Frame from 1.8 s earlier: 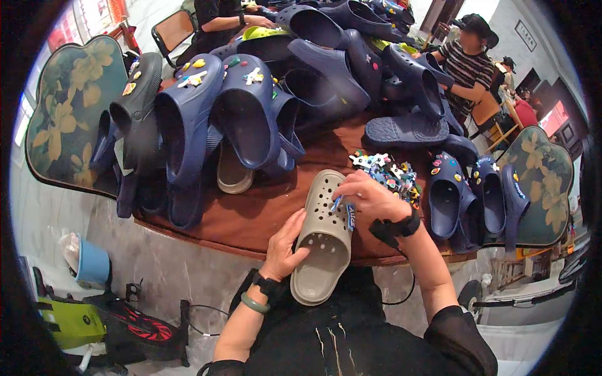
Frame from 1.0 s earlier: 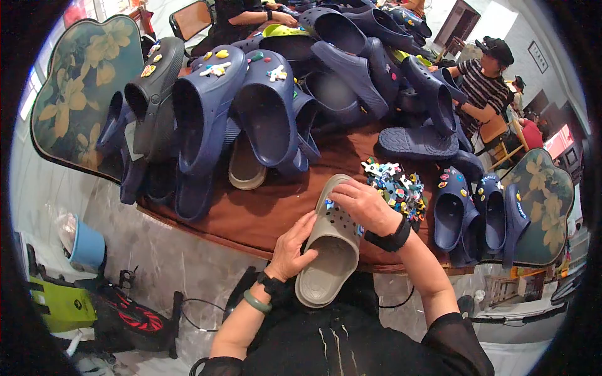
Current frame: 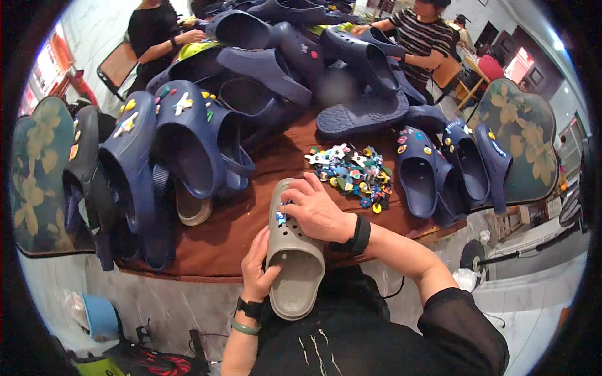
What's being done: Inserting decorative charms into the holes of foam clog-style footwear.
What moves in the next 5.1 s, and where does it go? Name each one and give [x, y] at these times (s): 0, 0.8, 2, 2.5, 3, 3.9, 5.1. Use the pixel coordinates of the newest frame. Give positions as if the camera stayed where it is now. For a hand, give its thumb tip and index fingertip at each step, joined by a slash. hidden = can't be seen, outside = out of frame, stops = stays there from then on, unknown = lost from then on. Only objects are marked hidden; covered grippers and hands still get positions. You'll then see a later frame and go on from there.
gray-beige foam clog: [294, 248] [296, 248] [296, 238] [294, 230] [297, 233] stops
small lilac charm: hidden hidden [311, 215] [303, 219] [296, 222] stops
blue flower charm: hidden hidden hidden hidden hidden [362, 194] [312, 205]
left hand: [279, 266]/[271, 230] [279, 265]/[271, 228] [326, 302]/[303, 250] [325, 297]/[303, 250] [325, 293]/[305, 248] [316, 293]/[297, 245] [319, 293]/[304, 247]
right hand: [294, 216]/[283, 211] [304, 210]/[286, 211] [316, 217]/[316, 214] [312, 239]/[304, 230] [329, 208]/[318, 204] [362, 189]/[364, 185] [319, 210]/[317, 204]

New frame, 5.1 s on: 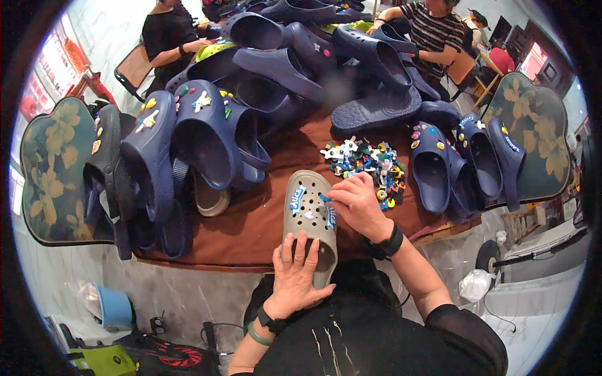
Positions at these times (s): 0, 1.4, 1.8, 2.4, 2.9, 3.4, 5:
blue flower charm: [325, 198] [338, 202] [343, 210] stops
yellow and white cupcake charm: hidden hidden hidden [358, 203] [329, 190] [314, 196] [317, 193]
right hand: [331, 204]/[329, 198] [338, 197]/[335, 191] [342, 200]/[341, 195] [355, 208]/[355, 203] [336, 191]/[334, 186] [332, 203]/[323, 201] [335, 214]/[332, 204]

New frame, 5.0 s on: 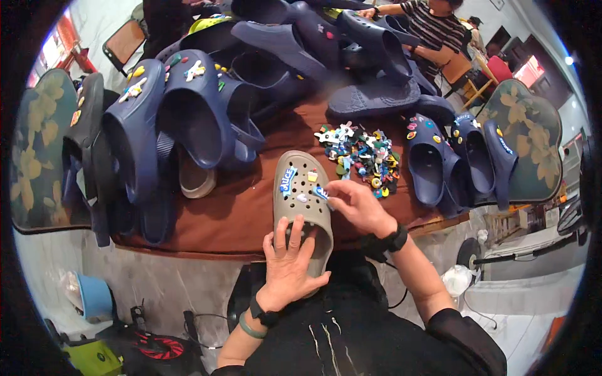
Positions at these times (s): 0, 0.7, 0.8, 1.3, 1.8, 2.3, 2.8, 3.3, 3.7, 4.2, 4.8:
blue flower charm: hidden [373, 193] [372, 192] [373, 199] [324, 205] [319, 212] [310, 218] [319, 211] hidden hidden hidden
left hand: [325, 276]/[313, 238] [314, 276]/[299, 239] [315, 276]/[300, 239] [321, 277]/[310, 238] [324, 275]/[313, 237] [323, 277]/[314, 241] [323, 279]/[314, 244] [321, 271]/[311, 241] [305, 260]/[308, 237] [303, 262]/[305, 241] [304, 261]/[305, 242]
right hand: [329, 199]/[326, 189] [376, 194]/[379, 189] [373, 197]/[378, 189] [373, 203]/[376, 193] [327, 204]/[322, 201] [324, 212]/[323, 205] [323, 235]/[313, 227] [329, 225]/[323, 212] [318, 223]/[321, 214] stops

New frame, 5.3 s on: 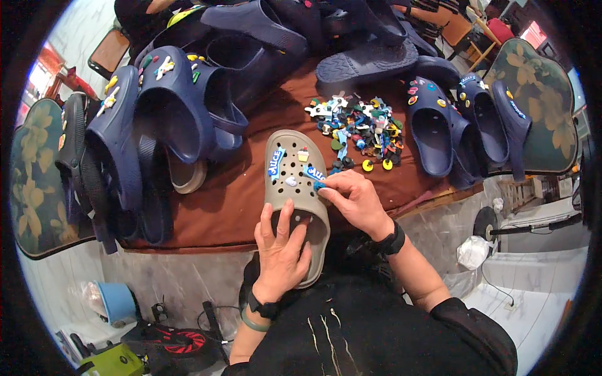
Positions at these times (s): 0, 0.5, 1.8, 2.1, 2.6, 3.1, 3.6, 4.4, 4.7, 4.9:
blue flower charm: [319, 186] [314, 192] [310, 191] [313, 192] [308, 199] [311, 191] [311, 191] hidden hidden hidden
small dark charm: hidden hidden hidden hidden hidden [349, 163] [336, 160] [292, 169] [294, 172] [294, 179]
left hand: [303, 246]/[305, 223] [304, 246]/[305, 219] [300, 245]/[305, 215] [300, 245]/[301, 214] [298, 243]/[301, 208] [297, 243]/[301, 211] [295, 241]/[299, 212] [301, 241]/[307, 214] [302, 243]/[310, 216] [303, 243]/[311, 216]
right hand: [321, 195]/[319, 186] [322, 198]/[321, 191] [311, 211]/[316, 194] [323, 200]/[321, 190] [311, 189]/[314, 187] [367, 154]/[366, 155] [344, 167]/[336, 160] [302, 167]/[297, 163] [307, 180]/[305, 174] [307, 191]/[308, 185]

